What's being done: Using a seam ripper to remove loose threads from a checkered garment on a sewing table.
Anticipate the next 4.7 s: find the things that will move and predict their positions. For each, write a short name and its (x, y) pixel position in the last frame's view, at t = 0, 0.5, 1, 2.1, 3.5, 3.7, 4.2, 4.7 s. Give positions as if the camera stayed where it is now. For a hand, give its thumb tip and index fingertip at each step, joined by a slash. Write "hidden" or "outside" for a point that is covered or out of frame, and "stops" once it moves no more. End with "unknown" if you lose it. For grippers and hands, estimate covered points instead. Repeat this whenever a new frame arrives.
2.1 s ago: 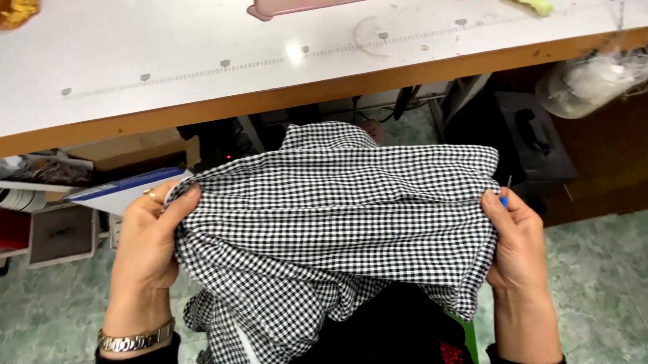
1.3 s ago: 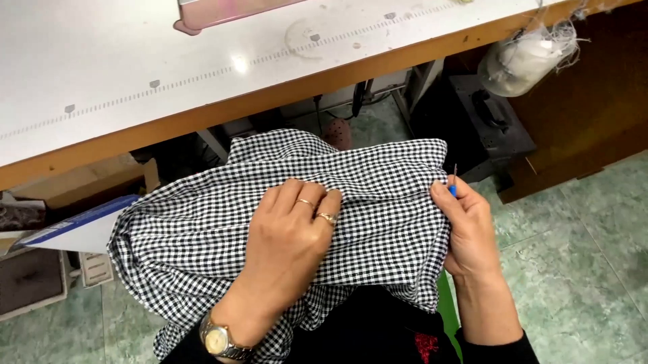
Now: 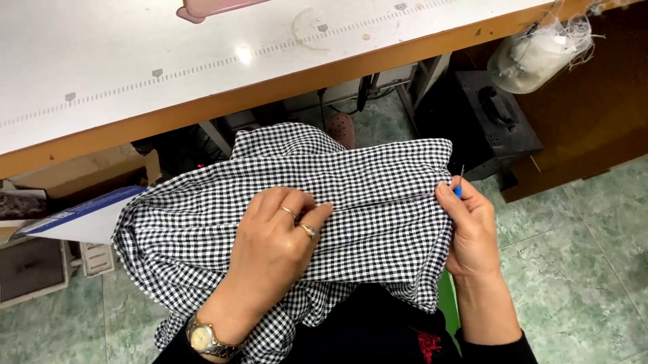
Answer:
black-and-white checkered garment: (289, 212) (273, 228) (266, 234) (243, 231) stops
blue seam ripper: (459, 190) (468, 194) (337, 215) (332, 227) (332, 242) (331, 241) (330, 238) (333, 236)
left hand: (315, 208)/(324, 202) (254, 214)/(249, 197) (344, 326)/(316, 309) (288, 274)/(283, 257) (266, 232)/(270, 214) (267, 234)/(273, 215) (270, 234)/(280, 223) (280, 239)/(284, 224)
right hand: (439, 187)/(440, 196) (440, 181)/(440, 180) (321, 213)/(318, 204) (313, 228)/(312, 232) (313, 244)/(313, 239) (312, 244)/(311, 238) (315, 238)/(314, 238) (317, 238)/(314, 237)

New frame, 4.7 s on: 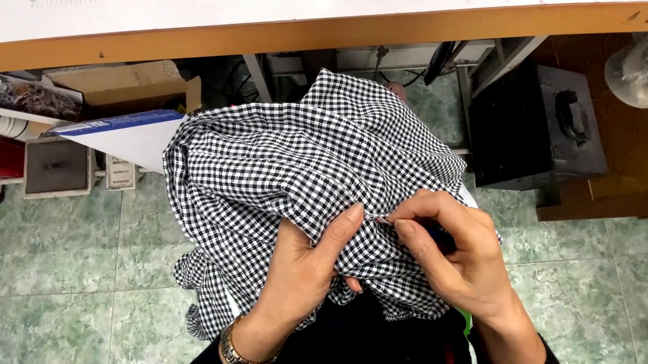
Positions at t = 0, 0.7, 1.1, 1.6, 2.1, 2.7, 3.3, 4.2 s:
blue seam ripper: (421, 225) (413, 231) (408, 230) (429, 226) (425, 213) (418, 207) (424, 233) (417, 221)
left hand: (360, 213)/(359, 196) (362, 215)/(367, 201) (370, 219)/(372, 216) (369, 217)/(373, 214) (370, 234)/(353, 249) (350, 235)/(360, 261) (361, 213)/(339, 273) (362, 210)/(337, 273)
right hand: (402, 223)/(396, 220) (381, 215)/(379, 206) (376, 212)/(386, 221) (382, 228)/(385, 207) (406, 203)/(399, 200) (391, 206)/(387, 196) (411, 233)/(403, 213) (399, 219)/(399, 212)

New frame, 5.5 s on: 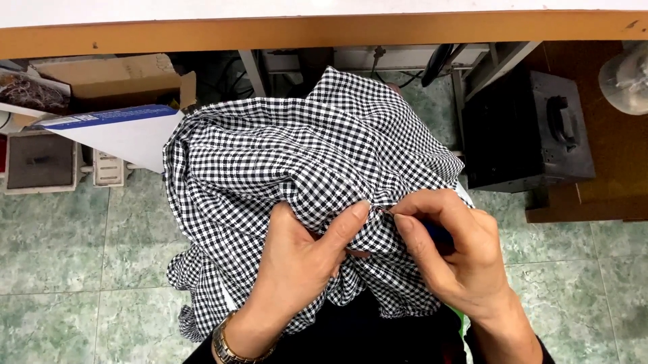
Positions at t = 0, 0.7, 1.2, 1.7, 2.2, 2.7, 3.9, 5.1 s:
blue seam ripper: (426, 225) (422, 225) (422, 225) (414, 214) (413, 216) (422, 210) (417, 220) (411, 219)
left hand: (369, 205)/(327, 264) (368, 204)/(325, 258) (367, 205)/(326, 258) (364, 206)/(335, 253) (366, 209)/(344, 236) (370, 217)/(363, 225) (353, 210)/(325, 256) (352, 206)/(339, 243)
right hand: (402, 217)/(399, 212) (399, 219)/(396, 211) (398, 219)/(397, 212) (396, 210)/(390, 189) (384, 201)/(380, 198) (399, 198)/(394, 194) (392, 217)/(393, 197) (390, 215)/(386, 203)

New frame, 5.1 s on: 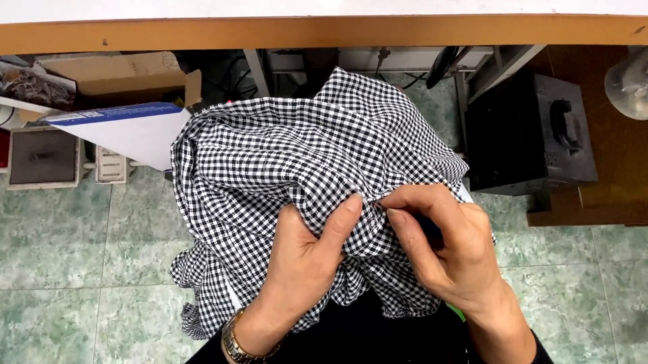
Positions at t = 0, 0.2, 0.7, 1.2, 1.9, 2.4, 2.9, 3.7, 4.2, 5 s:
blue seam ripper: (416, 215) (416, 216) (413, 214) (407, 216) (427, 197) (427, 223) (414, 209) (413, 211) (409, 211) (417, 207)
left hand: (358, 202)/(344, 239) (356, 202)/(353, 228) (356, 202)/(363, 190) (370, 208)/(351, 243) (362, 223)/(332, 256) (358, 195)/(330, 238) (355, 194)/(329, 237) (359, 196)/(321, 240) (357, 197)/(327, 239) (357, 203)/(339, 239)
right hand: (395, 212)/(391, 199) (395, 212)/(389, 200) (393, 206)/(383, 180) (379, 199)/(378, 199) (396, 185)/(398, 186) (402, 216)/(395, 188) (391, 208)/(390, 186) (391, 207)/(388, 190) (388, 208)/(382, 189) (380, 207)/(376, 187)

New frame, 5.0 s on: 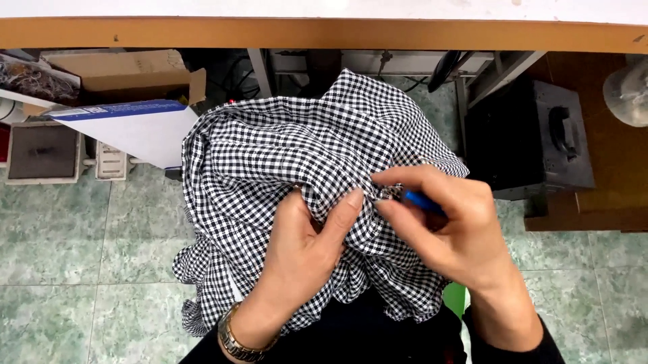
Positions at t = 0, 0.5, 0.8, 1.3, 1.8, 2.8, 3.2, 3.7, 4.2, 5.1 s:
blue seam ripper: (418, 201) (430, 187) (428, 188) (427, 193) (424, 195) (437, 204) (433, 223) stops
left hand: (360, 197)/(342, 232) (375, 220)/(361, 218) (377, 196)/(379, 196) (377, 200)/(371, 203) (377, 204)/(364, 202) (377, 183)/(346, 222) (374, 182)/(342, 219) (375, 184)/(335, 222) (374, 184)/(333, 221) (375, 184)/(360, 212)
right hand: (382, 201)/(378, 182) (404, 178)/(402, 178) (405, 179)/(399, 173) (412, 193)/(405, 174) (403, 191)/(400, 180) (415, 202)/(414, 177) (408, 212)/(409, 199) (405, 209)/(405, 198) stops

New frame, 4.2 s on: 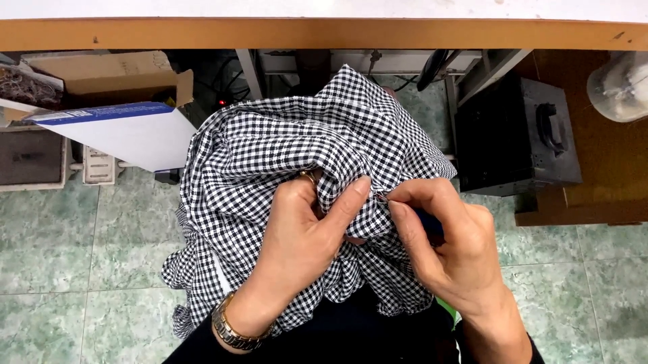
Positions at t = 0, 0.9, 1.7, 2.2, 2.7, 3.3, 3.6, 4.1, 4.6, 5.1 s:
blue seam ripper: (421, 215) (422, 216) (422, 215) (408, 214) (410, 200) (428, 195) (427, 195) (430, 215) (422, 206) (420, 207)
left hand: (366, 183)/(326, 221) (366, 183)/(352, 211) (366, 183)/(363, 203) (374, 196)/(346, 231) (373, 197)/(349, 224) (370, 213)/(338, 224) (364, 207)/(358, 210) (370, 182)/(341, 221) (369, 183)/(350, 217) (370, 186)/(357, 213)
right hand: (398, 206)/(398, 197) (395, 205)/(395, 198) (393, 203)/(394, 193) (377, 195)/(380, 197) (373, 194)/(372, 179) (397, 185)/(395, 177) (394, 186)/(393, 180) (406, 208)/(401, 179) (400, 205)/(400, 181) (399, 203)/(397, 185)

